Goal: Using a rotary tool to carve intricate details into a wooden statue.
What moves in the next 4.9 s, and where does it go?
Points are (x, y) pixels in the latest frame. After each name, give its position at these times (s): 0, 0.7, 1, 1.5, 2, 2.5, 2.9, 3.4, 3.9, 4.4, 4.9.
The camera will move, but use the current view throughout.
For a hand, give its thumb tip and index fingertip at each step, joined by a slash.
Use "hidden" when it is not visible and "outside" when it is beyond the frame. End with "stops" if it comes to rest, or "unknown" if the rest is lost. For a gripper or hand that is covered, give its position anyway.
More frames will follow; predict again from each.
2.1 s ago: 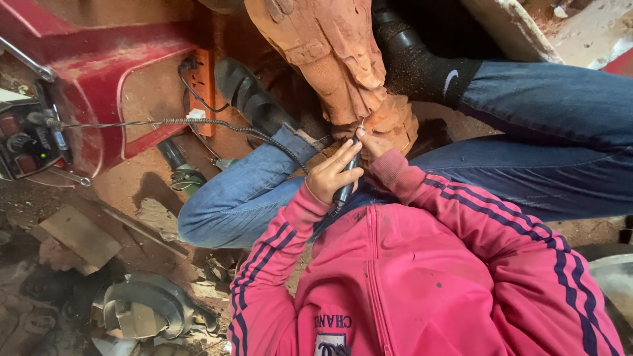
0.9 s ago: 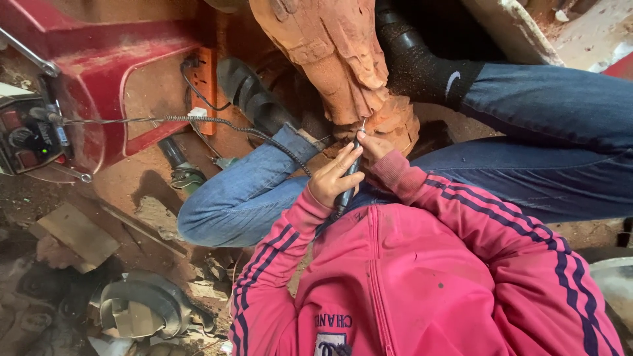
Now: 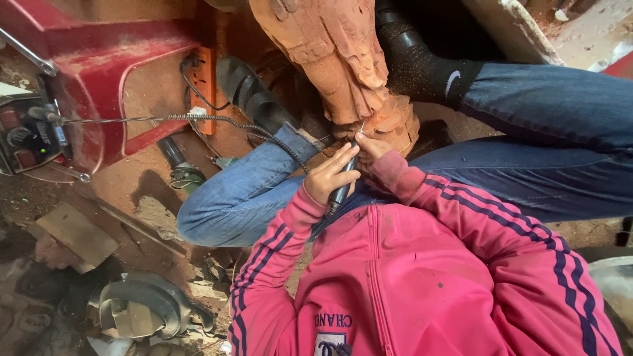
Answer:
left hand: (356, 176)/(358, 176) (355, 169)/(358, 169) (352, 173)/(355, 172) (353, 170)/(356, 171) (355, 170)/(358, 171) (351, 174)/(354, 174) (351, 173)/(354, 174) (355, 186)/(357, 181) (360, 188)/(364, 178) stops

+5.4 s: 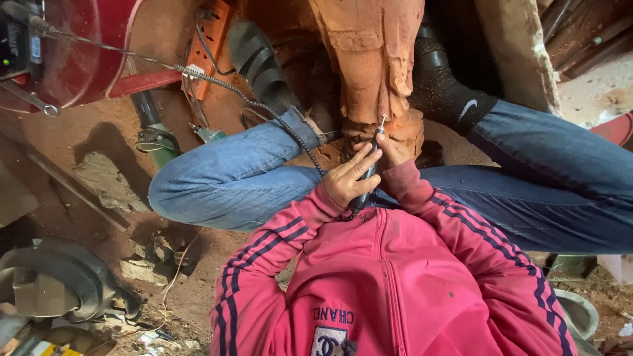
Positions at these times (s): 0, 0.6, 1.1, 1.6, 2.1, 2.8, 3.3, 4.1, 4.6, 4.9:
black rotary carving tool: (368, 172) (368, 170) (370, 171) (368, 168) (370, 164) (371, 152) (385, 143) (388, 129) (388, 129) (405, 138)
left hand: (376, 186)/(379, 176) (376, 187)/(378, 176) (377, 187)/(380, 174) (378, 175)/(380, 170) (379, 172)/(382, 167) (380, 161)/(385, 159) (398, 158)/(400, 157) (404, 138)/(406, 138) (405, 140)/(405, 136) (425, 154)/(419, 149)
right hand: (375, 133)/(365, 145) (374, 131)/(366, 146) (372, 131)/(364, 145) (370, 130)/(364, 146) (371, 124)/(364, 139) (382, 112)/(373, 128) (386, 106)/(379, 122) (390, 83)/(380, 105) (390, 85)/(382, 105) (396, 96)/(395, 109)

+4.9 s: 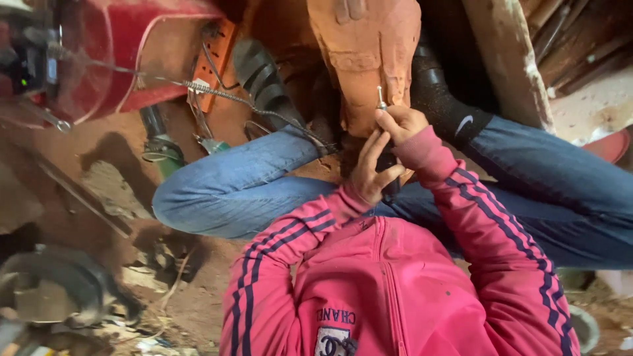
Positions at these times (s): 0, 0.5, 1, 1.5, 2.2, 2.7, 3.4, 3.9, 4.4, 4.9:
black rotary carving tool: (387, 152) (398, 146) (402, 144) (402, 146) (402, 145) stops
left hand: (406, 168)/(399, 163) (406, 165)/(395, 140) (410, 158)/(403, 135) (410, 162)/(404, 144) (412, 158)/(403, 135) stops
right hand: (378, 113)/(377, 126) (371, 119)/(391, 130) (377, 113)/(398, 128) stops

